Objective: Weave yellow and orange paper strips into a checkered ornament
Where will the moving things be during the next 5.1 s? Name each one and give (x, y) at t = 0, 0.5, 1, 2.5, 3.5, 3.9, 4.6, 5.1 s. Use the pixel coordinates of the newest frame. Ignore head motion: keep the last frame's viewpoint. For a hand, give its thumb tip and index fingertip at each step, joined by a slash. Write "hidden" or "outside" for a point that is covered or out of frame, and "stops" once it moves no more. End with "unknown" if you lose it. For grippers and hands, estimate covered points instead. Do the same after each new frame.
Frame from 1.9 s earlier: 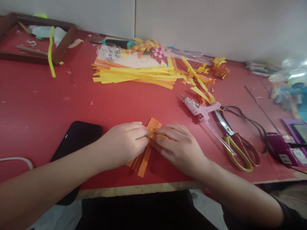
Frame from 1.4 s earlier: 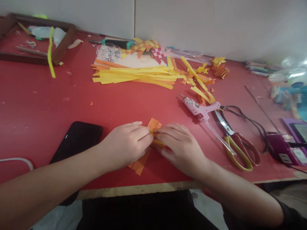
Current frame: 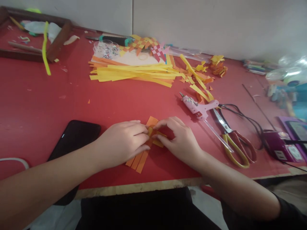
left hand: (150, 144)/(146, 140) (150, 146)/(146, 139) (150, 145)/(148, 140) (150, 145)/(149, 140) (149, 144)/(147, 139) (149, 144)/(149, 137) (149, 143)/(148, 137) (148, 144)/(153, 137)
right hand: (157, 132)/(156, 130) (157, 130)/(156, 129) (158, 130)/(157, 129) (162, 128)/(160, 128) (158, 129)/(159, 128) (159, 128)/(159, 128) (161, 127)/(158, 127) (215, 110)/(200, 99)

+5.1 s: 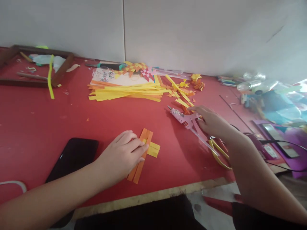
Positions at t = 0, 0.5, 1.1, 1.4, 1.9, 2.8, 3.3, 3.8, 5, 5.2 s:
pink hot glue gun: (185, 119) (198, 133) (176, 150) (175, 148) (175, 147) (161, 136) (186, 124) (178, 120) (183, 121) (183, 121)
right hand: (199, 119)/(186, 110) (193, 137)/(187, 134) (177, 149)/(176, 151) (178, 148)/(176, 149) (179, 148)/(181, 149) (176, 136)/(177, 135) (196, 121)/(189, 121) (186, 129)/(173, 125) (160, 144)/(149, 144) (161, 143)/(148, 142)

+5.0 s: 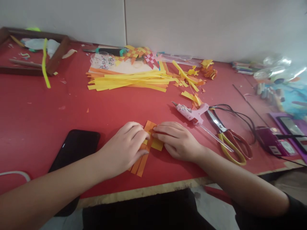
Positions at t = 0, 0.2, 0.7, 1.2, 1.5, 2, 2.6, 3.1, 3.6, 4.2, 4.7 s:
left hand: (148, 148)/(146, 142) (148, 148)/(146, 142) (146, 149)/(146, 143) (145, 148)/(147, 139) (143, 147)/(143, 132) (145, 147)/(149, 135) (145, 147)/(151, 142) (142, 148)/(150, 144) (143, 146)/(149, 145) (143, 146)/(148, 146) (143, 147)/(145, 146)
right hand: (165, 138)/(154, 137) (166, 137)/(152, 135) (165, 139)/(150, 135) (154, 133)/(150, 134) (154, 133)/(150, 134) (154, 133)/(150, 134) (153, 135)/(150, 134) (155, 134)/(150, 134) (158, 135)/(151, 135) (156, 140)/(154, 142) (155, 133)/(148, 139)

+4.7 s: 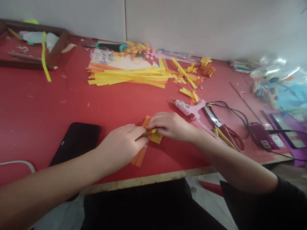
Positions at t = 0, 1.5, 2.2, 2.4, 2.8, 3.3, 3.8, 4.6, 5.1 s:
woven orange and yellow paper strips: (148, 134) (147, 133) (149, 133) (149, 133) (150, 133) (150, 134) (146, 135) (148, 129) (155, 122)
left hand: (142, 140)/(145, 139) (141, 137)/(146, 139) (145, 141)/(147, 137) (145, 141)/(148, 134) (145, 140)/(149, 136) (151, 150)/(147, 135) (141, 130)/(144, 122) (148, 129)/(143, 118) (158, 122)/(151, 117)
right hand: (154, 127)/(147, 132) (161, 136)/(153, 138) (165, 139)/(153, 138) (167, 139)/(157, 140) (167, 137)/(161, 140) (165, 119)/(159, 122) (151, 120)/(155, 121) (155, 114)/(162, 125) (156, 120)/(151, 118)

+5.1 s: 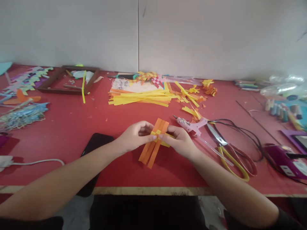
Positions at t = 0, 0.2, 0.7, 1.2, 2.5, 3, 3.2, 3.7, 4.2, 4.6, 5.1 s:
woven orange and yellow paper strips: (156, 137) (155, 135) (160, 129) (150, 133) (150, 132) (154, 134) (156, 133) (154, 133) stops
left hand: (158, 137)/(154, 132) (156, 137)/(151, 130) (144, 118)/(146, 121) (148, 127)/(149, 125) (149, 128)/(153, 126) (149, 133)/(153, 132) (144, 132)/(153, 133) (144, 131)/(146, 124) (143, 130)/(145, 136) (148, 130)/(146, 124) (150, 130)/(147, 120)
right hand: (156, 135)/(154, 132) (155, 136)/(154, 135) (167, 131)/(165, 132) (171, 130)/(163, 132) (156, 139)/(153, 134) (161, 136)/(161, 132) (164, 132)/(164, 132) (164, 134)/(163, 134) (169, 132)/(167, 137) (166, 135)/(165, 137) (162, 134)/(165, 137)

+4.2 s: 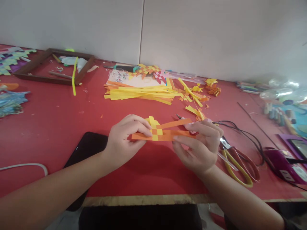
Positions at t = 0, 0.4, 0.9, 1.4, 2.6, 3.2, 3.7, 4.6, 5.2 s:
woven orange and yellow paper strips: (157, 132) (157, 133) (157, 133) (161, 132) (159, 135) (161, 133) (162, 134) (159, 139) (158, 140)
left hand: (147, 131)/(150, 138) (152, 131)/(150, 124) (154, 132)/(150, 119) (152, 134)/(153, 133) (153, 132)/(149, 127) (152, 136)/(151, 136) (154, 139)/(153, 141) (158, 136)/(151, 133) (159, 138)/(153, 132)
right hand: (176, 134)/(175, 140) (173, 138)/(173, 141) (168, 136)/(172, 140) (171, 147)/(174, 154) (174, 139)/(171, 140) (169, 145)/(162, 145) (167, 145)/(163, 146) (164, 144)/(165, 139) (160, 143)/(159, 138)

